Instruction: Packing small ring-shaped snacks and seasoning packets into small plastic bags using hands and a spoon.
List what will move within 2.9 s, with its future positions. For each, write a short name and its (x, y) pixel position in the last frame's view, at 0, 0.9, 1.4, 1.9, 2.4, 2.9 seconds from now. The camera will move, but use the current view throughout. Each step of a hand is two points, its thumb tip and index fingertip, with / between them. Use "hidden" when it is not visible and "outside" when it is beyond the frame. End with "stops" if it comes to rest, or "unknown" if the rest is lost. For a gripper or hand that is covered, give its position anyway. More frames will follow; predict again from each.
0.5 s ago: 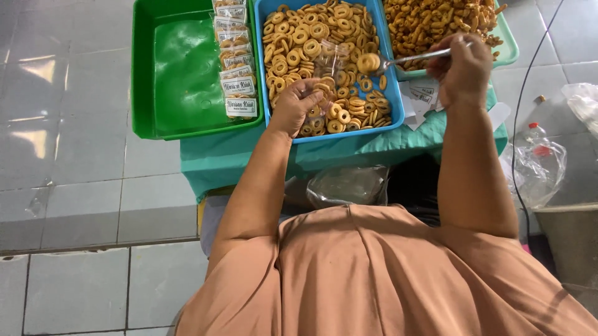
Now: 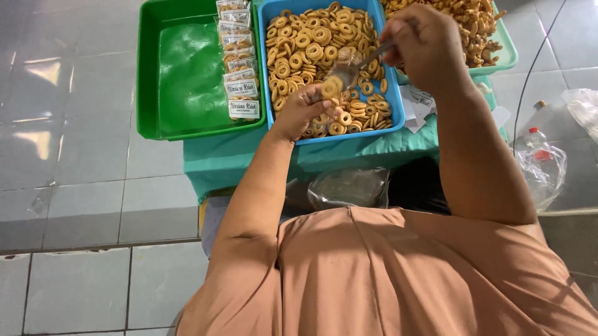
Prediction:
left hand: (329, 105)/(335, 93) (327, 100)/(334, 89) (337, 119)/(340, 88) (336, 112)/(341, 87) (333, 110)/(339, 96) (329, 107)/(337, 98)
right hand: (396, 25)/(388, 32) (392, 25)/(385, 37) (373, 44)/(370, 49) (395, 23)/(391, 35) (420, 7)/(413, 21) (417, 38)/(409, 44)

